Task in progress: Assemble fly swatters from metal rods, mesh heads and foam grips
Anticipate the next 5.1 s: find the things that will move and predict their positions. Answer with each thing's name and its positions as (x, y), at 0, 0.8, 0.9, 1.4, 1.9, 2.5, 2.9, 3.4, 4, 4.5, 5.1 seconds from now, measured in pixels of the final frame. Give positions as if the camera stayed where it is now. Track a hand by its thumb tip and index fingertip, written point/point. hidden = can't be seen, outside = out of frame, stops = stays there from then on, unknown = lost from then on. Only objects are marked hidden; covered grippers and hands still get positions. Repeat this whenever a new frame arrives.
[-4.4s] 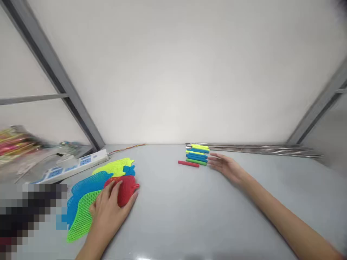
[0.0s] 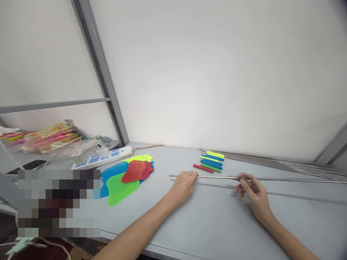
thin metal rod: (259, 179) (261, 188) (261, 184) (271, 189) (273, 191) (266, 191) (270, 192) (273, 195) (273, 197) (272, 195) (271, 182)
left hand: (196, 178)/(198, 182) (200, 184)/(201, 188) (199, 184)/(200, 188) (203, 188)/(202, 193) (205, 187)/(203, 194) (205, 188)/(204, 193) (206, 192)/(202, 197) (208, 196)/(205, 200) (211, 200)/(209, 203) (213, 197)/(209, 201) (202, 184)/(199, 189)
right hand: (243, 182)/(240, 178) (222, 178)/(223, 194) (221, 177)/(222, 193) (225, 181)/(223, 198) (224, 182)/(224, 201) (223, 183)/(222, 198) (224, 186)/(225, 204) (225, 188)/(228, 210) (223, 189)/(227, 212) (221, 189)/(223, 209) (231, 177)/(233, 191)

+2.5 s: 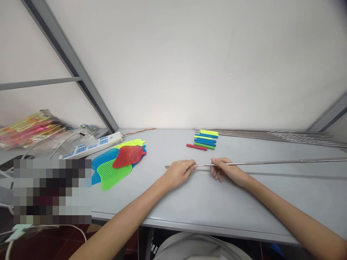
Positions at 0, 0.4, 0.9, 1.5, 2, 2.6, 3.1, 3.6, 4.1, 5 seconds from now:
thin metal rod: (256, 162) (260, 163) (262, 166) (263, 168) (261, 166) (262, 154) (264, 152) (262, 154) (265, 157) (265, 160)
left hand: (196, 166)/(195, 171) (197, 170)/(193, 174) (199, 173)/(197, 177) (202, 176)/(200, 179) (203, 173)/(201, 178) (193, 162)/(190, 168) (189, 160)/(187, 167) (188, 162)/(184, 170) (188, 166)/(184, 174) (188, 168)/(183, 176)
right hand: (214, 159)/(213, 173) (215, 162)/(216, 179) (215, 164)/(218, 183) (213, 166)/(217, 185) (212, 166)/(213, 183) (223, 153)/(224, 166) (229, 147)/(231, 161) (226, 151)/(224, 165) (226, 154)/(225, 172) (225, 156)/(221, 175)

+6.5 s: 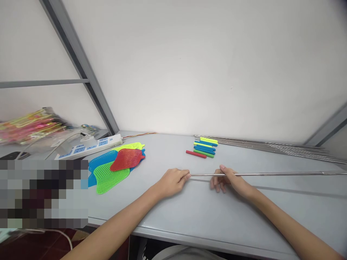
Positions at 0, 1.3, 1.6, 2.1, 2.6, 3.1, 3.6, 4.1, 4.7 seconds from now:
right hand: (222, 166)/(216, 185) (222, 166)/(213, 183) (221, 166)/(213, 183) (221, 167)/(213, 183) (222, 168)/(211, 185) (221, 168)/(211, 187) stops

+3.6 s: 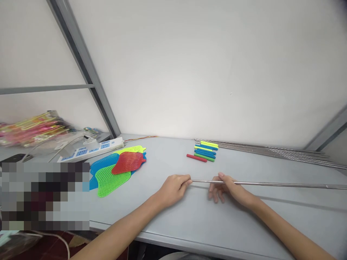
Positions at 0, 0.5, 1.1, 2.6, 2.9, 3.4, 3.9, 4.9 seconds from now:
thin metal rod: (266, 184) (266, 184) (266, 185) (262, 172) (262, 174) (262, 174) (264, 179) (266, 186)
left hand: (190, 181)/(187, 189) (190, 180)/(188, 190) (192, 181)/(188, 190) (190, 173)/(188, 180) (189, 172)/(188, 177) (190, 175)/(183, 183) (192, 179)/(184, 189) (193, 180)/(188, 191)
right hand: (221, 173)/(211, 191) (222, 172)/(211, 192) (219, 173)/(210, 193) (230, 163)/(225, 174) (230, 163)/(225, 174) (225, 168)/(219, 180) (223, 172)/(219, 191) (215, 176)/(210, 196)

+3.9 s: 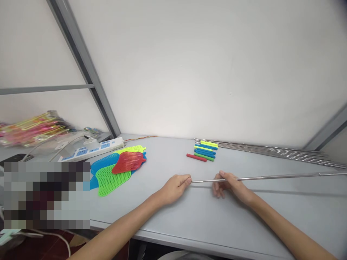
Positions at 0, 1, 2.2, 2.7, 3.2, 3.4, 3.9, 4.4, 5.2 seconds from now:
thin metal rod: (264, 178) (266, 185) (264, 190) (264, 188) (265, 198) (265, 200) (265, 196) (265, 197) (265, 183)
left hand: (192, 178)/(184, 188) (193, 179)/(188, 190) (190, 171)/(184, 181) (191, 173)/(184, 182) (196, 182)/(187, 191) (197, 182)/(189, 192) (198, 182)/(193, 193) (202, 183)/(202, 198) (202, 182)/(198, 192)
right hand: (222, 171)/(219, 190) (215, 175)/(210, 195) (217, 172)/(206, 189) (217, 172)/(206, 189) (213, 181)/(215, 206) (211, 181)/(210, 207) (211, 179)/(210, 204) (211, 181)/(207, 205) (213, 176)/(213, 190)

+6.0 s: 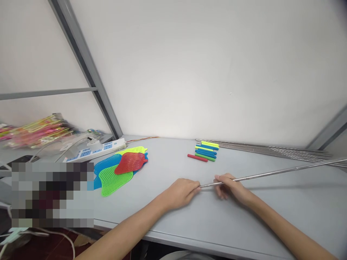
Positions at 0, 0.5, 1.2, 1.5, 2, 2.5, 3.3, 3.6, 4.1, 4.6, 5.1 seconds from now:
thin metal rod: (264, 175) (264, 174) (265, 176) (264, 176) (262, 178) (265, 181) (265, 179) (265, 177) (263, 173) (254, 162) (251, 158)
left hand: (200, 189)/(196, 195) (201, 196)/(197, 199) (201, 196)/(196, 200) (201, 194)/(196, 198) (199, 190)/(196, 197) (199, 185)/(195, 193) (202, 185)/(200, 192) (201, 186)/(201, 191) (200, 186)/(201, 192) (197, 183)/(198, 190) (198, 182)/(197, 189)
right hand: (217, 176)/(221, 197) (216, 179)/(218, 202) (214, 179)/(217, 203) (214, 179)/(217, 202) (215, 177)/(215, 197) (215, 176)/(211, 194) (214, 176)/(209, 193) (214, 176)/(209, 194) (212, 175)/(212, 190) (224, 165)/(220, 172) (238, 156)/(236, 162)

